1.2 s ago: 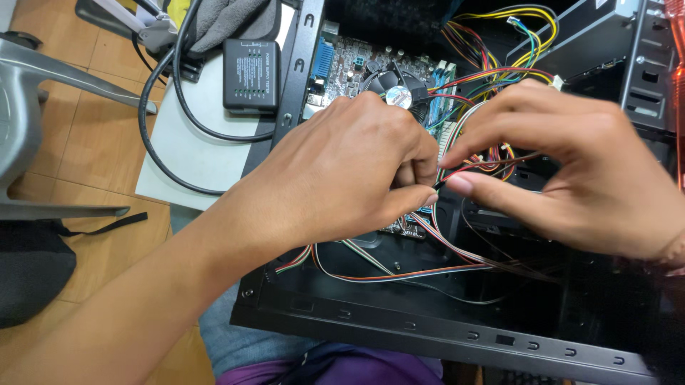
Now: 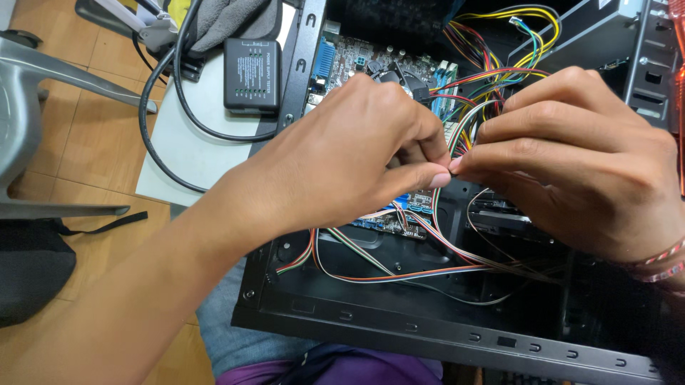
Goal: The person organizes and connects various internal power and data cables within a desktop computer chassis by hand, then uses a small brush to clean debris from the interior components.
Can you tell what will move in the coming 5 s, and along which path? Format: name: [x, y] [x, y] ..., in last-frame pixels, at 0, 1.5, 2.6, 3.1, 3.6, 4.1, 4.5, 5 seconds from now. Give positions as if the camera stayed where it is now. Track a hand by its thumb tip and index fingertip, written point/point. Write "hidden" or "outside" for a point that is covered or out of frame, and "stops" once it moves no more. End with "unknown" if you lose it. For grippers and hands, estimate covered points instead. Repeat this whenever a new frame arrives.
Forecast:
thin red-and-white front-panel wires with small connector: [451, 171] [417, 192] hidden hidden hidden hidden hidden hidden
left hand: [444, 180]/[436, 163] [395, 175]/[391, 168] [535, 142]/[551, 134] [539, 135]/[560, 129] [543, 136]/[560, 128] unknown
right hand: [472, 172]/[467, 150] [435, 200]/[438, 180] [456, 239]/[434, 216] [448, 241]/[437, 224] [433, 226]/[423, 212] [437, 250]/[452, 252] [439, 242]/[435, 230] [458, 253]/[448, 234]

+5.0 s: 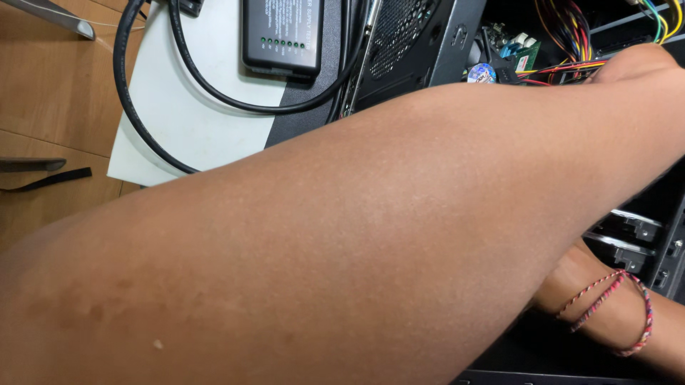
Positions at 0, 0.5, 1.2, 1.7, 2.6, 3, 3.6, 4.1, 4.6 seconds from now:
right hand: [482, 261]/[469, 239] [454, 251]/[465, 241] [463, 250]/[461, 232] [464, 256]/[454, 236] [467, 261]/[457, 245] [442, 257]/[445, 248] [491, 250]/[488, 238] [598, 221]/[592, 183] [547, 227]/[538, 206]

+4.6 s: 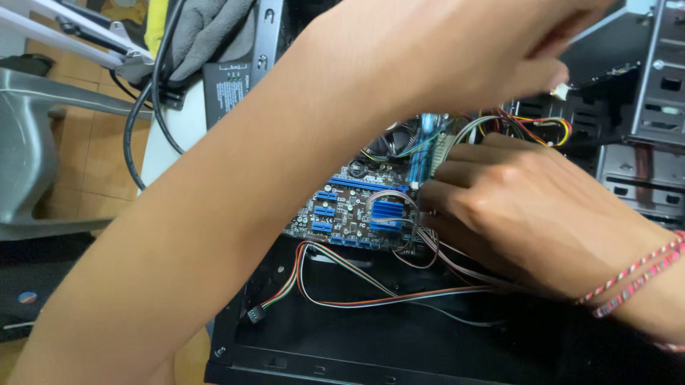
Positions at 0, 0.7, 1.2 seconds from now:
orange, white and blue ribbon cable: [383, 301] [408, 301] [463, 207]
left hand: [554, 63]/[548, 30] [315, 294]/[317, 269] [455, 191]/[394, 153]
right hand: [460, 220]/[450, 201] [457, 226]/[446, 195] [486, 205]/[436, 205]

